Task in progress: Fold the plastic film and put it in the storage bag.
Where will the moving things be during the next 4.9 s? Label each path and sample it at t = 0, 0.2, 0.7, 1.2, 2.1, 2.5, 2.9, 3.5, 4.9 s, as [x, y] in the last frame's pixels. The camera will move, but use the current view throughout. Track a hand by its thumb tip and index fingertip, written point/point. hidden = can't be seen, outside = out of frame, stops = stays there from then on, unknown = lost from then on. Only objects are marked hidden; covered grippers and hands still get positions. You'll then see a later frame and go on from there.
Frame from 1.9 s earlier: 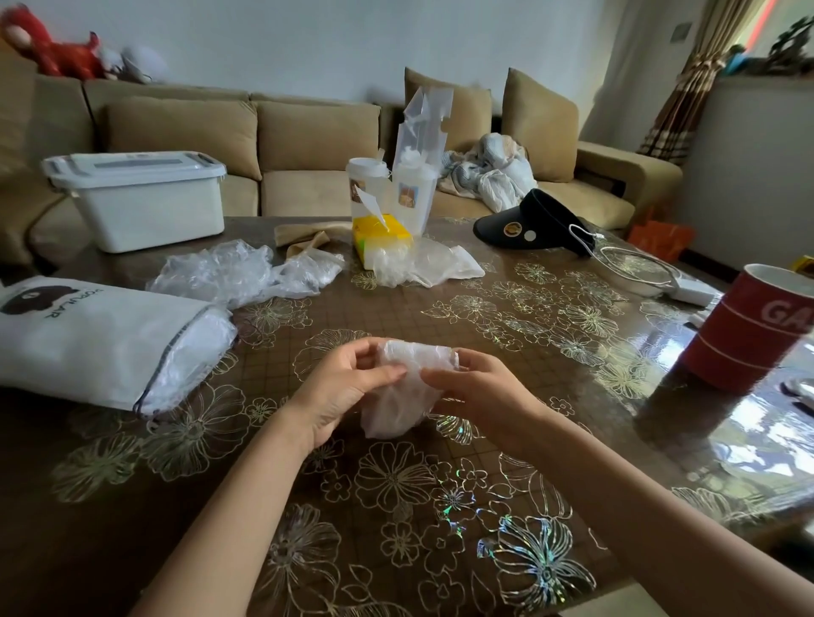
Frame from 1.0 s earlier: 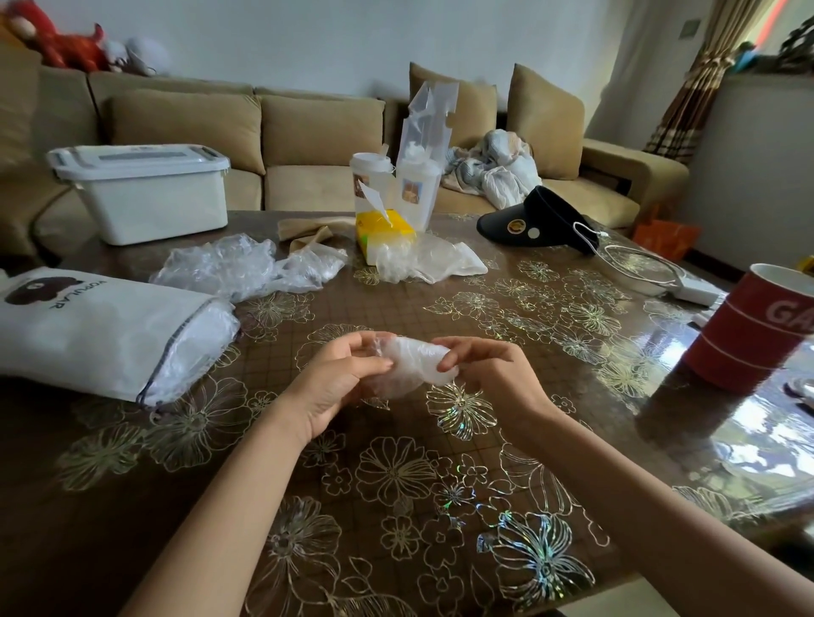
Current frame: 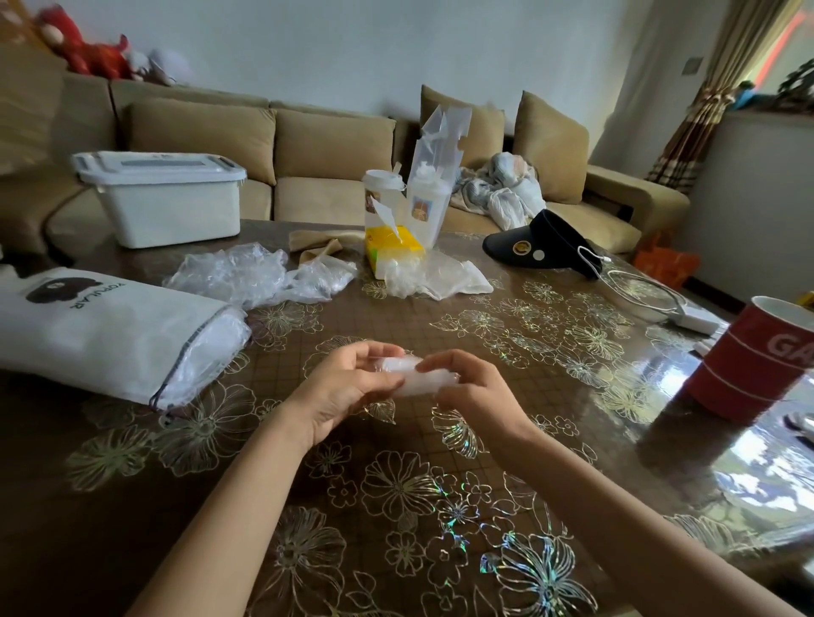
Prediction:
clear plastic film cover: [415, 375] [394, 362] [257, 378] hidden hidden hidden hidden hidden hidden
clear plastic film cover: [305, 285] [305, 285] [305, 285] [305, 285] [305, 285] [307, 303] [365, 317] [345, 383] [376, 482]
left hand: [404, 383]/[408, 359] [385, 375]/[390, 338] [188, 378]/[136, 325] [168, 335]/[167, 293] [311, 335]/[324, 312] [304, 318]/[255, 283] [335, 334]/[273, 297] [316, 347]/[320, 344] [341, 560]/[355, 520]
right hand: [425, 393]/[416, 371] [401, 366]/[405, 348] [262, 387]/[264, 381] [188, 355]/[188, 346] [293, 310]/[292, 283] [338, 292]/[335, 281] [411, 305]/[386, 285] [431, 348]/[432, 345] [460, 484]/[430, 470]

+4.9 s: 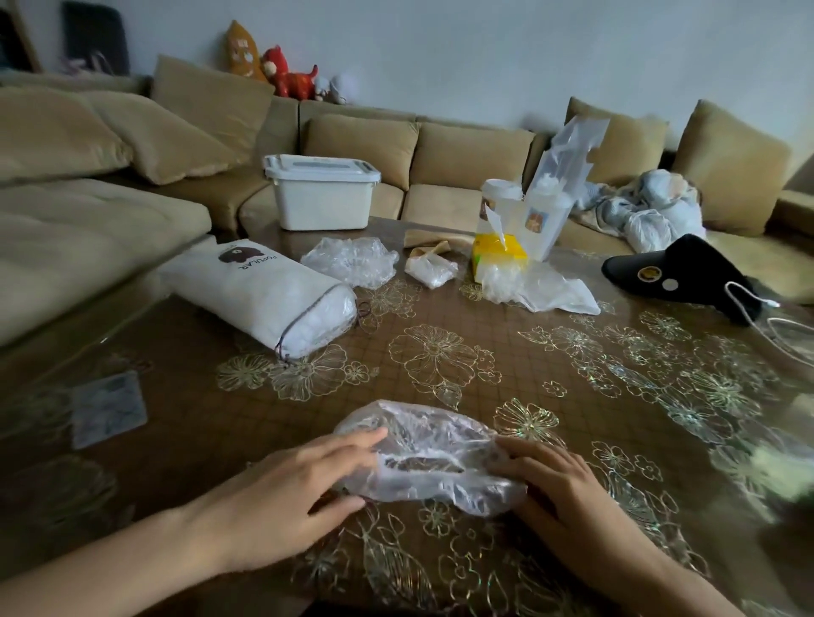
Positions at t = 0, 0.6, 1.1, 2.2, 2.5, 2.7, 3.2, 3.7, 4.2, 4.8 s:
clear plastic film cover: [426, 458] [416, 430] [442, 395] [391, 434] [387, 425] [387, 441] [403, 426] [440, 439] [423, 425] [441, 409]
left hand: [376, 502]/[397, 478] [365, 393]/[361, 405] [414, 357]/[412, 363] [422, 329]/[404, 349] [425, 391]/[420, 390] [411, 373]/[435, 411] [427, 401]/[422, 390] [456, 396]/[456, 420] [429, 421]/[446, 407] [448, 424]/[458, 389]
right hand: [501, 480]/[480, 465] [482, 418]/[495, 453] [476, 377]/[476, 315] [395, 375]/[388, 370] [432, 396]/[409, 387] [452, 423]/[433, 421] [480, 384]/[447, 382] [475, 433]/[473, 427] [489, 435]/[478, 391] [461, 427]/[460, 412]

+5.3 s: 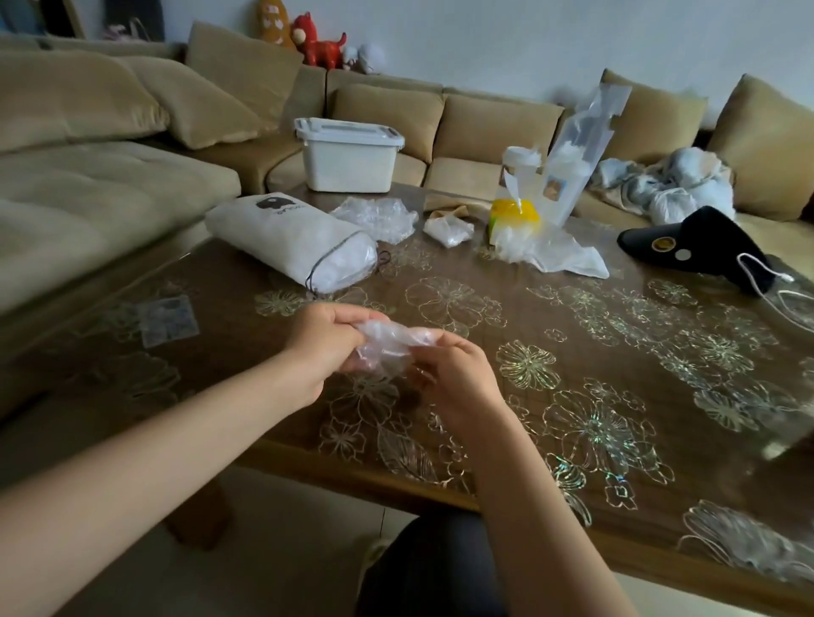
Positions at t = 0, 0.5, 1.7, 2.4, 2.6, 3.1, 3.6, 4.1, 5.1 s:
clear plastic film cover: [388, 346] [340, 332] hidden hidden hidden hidden hidden hidden hidden
clear plastic film cover: [378, 218] [378, 218] [378, 218] [378, 218] [378, 218] [362, 225] [455, 255] [474, 329] [461, 346]
left hand: [363, 341]/[389, 319] [316, 324]/[345, 310] [323, 269]/[339, 244] [328, 263]/[325, 258] [394, 275]/[399, 276] [372, 270]/[381, 271] [412, 235]/[428, 266] [409, 316]/[424, 316] [429, 376]/[434, 361]
right hand: [405, 357]/[398, 342] [340, 333]/[337, 325] [367, 242]/[302, 255] [388, 263]/[379, 269] [397, 271]/[392, 255] [395, 230]/[392, 219] [516, 224]/[516, 215] [510, 341]/[526, 347] [496, 378]/[474, 345]

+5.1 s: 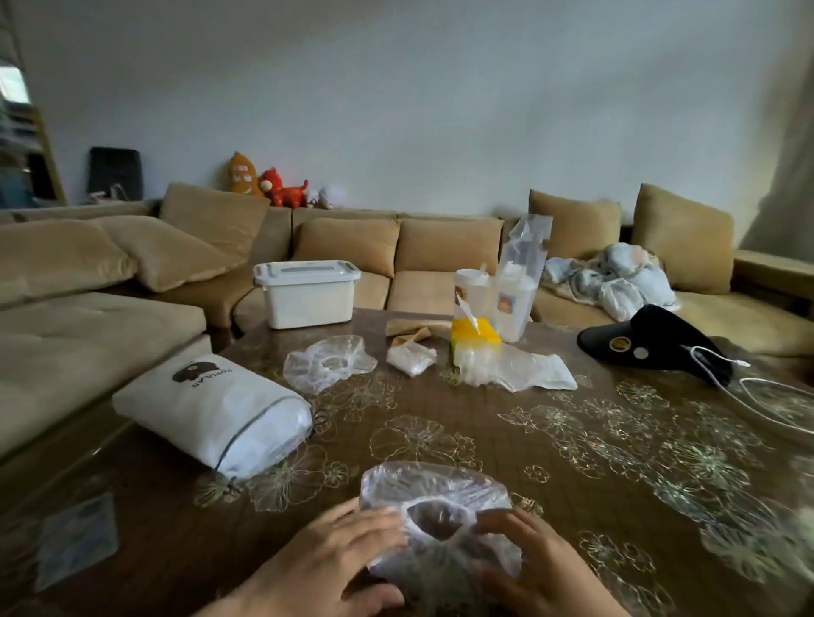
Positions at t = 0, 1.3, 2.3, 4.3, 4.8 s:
clear plastic film cover: [436, 522] [426, 548] [357, 480] [507, 522] [503, 517]
left hand: [404, 566]/[411, 533] [372, 503]/[350, 502] [321, 410]/[327, 404] unknown
right hand: [481, 575]/[453, 507] [490, 506]/[494, 524] [402, 560]/[411, 563] [500, 553]/[505, 549] outside/[513, 528]

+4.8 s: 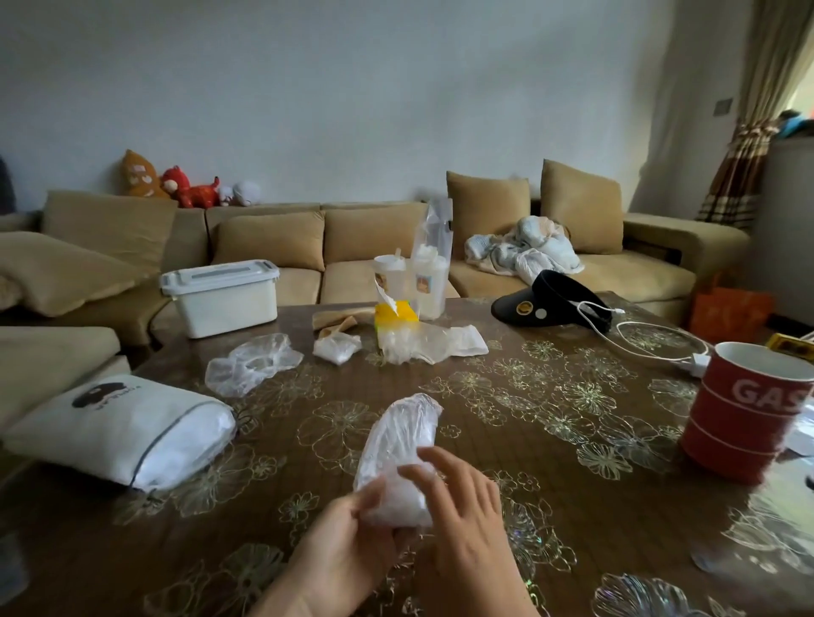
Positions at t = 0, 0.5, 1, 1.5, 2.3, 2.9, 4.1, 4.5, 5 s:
clear plastic film cover: [398, 461] [380, 480] [380, 494] [361, 522] [173, 491] [229, 422] hidden hidden hidden
clear plastic film cover: [252, 364] [252, 364] [252, 364] [252, 364] [252, 364] [252, 364] [252, 364] [252, 364] [282, 356]
right hand: [429, 533]/[402, 466] [385, 533]/[375, 517] [398, 521]/[388, 470] [359, 514]/[353, 513] [169, 499]/[188, 507] [224, 444]/[235, 439] [247, 410]/[235, 407] [283, 374]/[280, 358] [310, 365]/[302, 360]

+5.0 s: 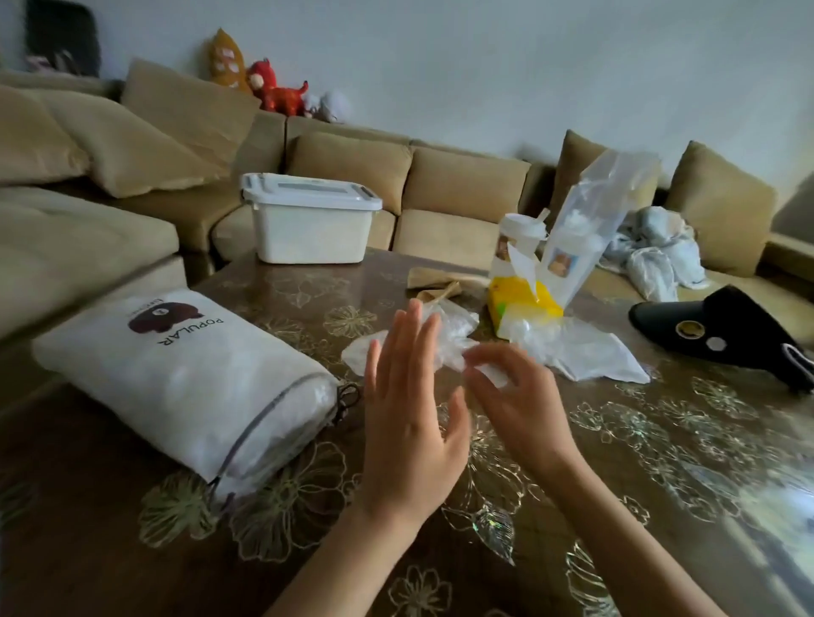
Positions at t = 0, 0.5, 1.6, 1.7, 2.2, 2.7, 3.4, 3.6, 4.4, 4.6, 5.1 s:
clear plastic film cover: [432, 343] [564, 474] [514, 501] [515, 503] [538, 486] [532, 466] [527, 480] [520, 466] [512, 470] [500, 448] [546, 501]
left hand: [462, 380]/[437, 309] [479, 391]/[486, 398] [509, 502]/[495, 425] [516, 499]/[506, 419] [527, 516]/[534, 511] [482, 488]/[499, 484] [466, 437]/[454, 475] [451, 427]/[434, 447] [481, 420]/[485, 407] [474, 411]/[477, 382] [497, 478]/[482, 456]
right hand: [467, 366]/[461, 358] [681, 359]/[583, 385] [532, 482]/[516, 415] [532, 475]/[523, 420] [571, 513]/[563, 505] [602, 491]/[578, 475] [579, 469]/[597, 498] [577, 439]/[596, 468] [506, 378]/[520, 430] [516, 371]/[546, 425] [583, 401]/[598, 448]

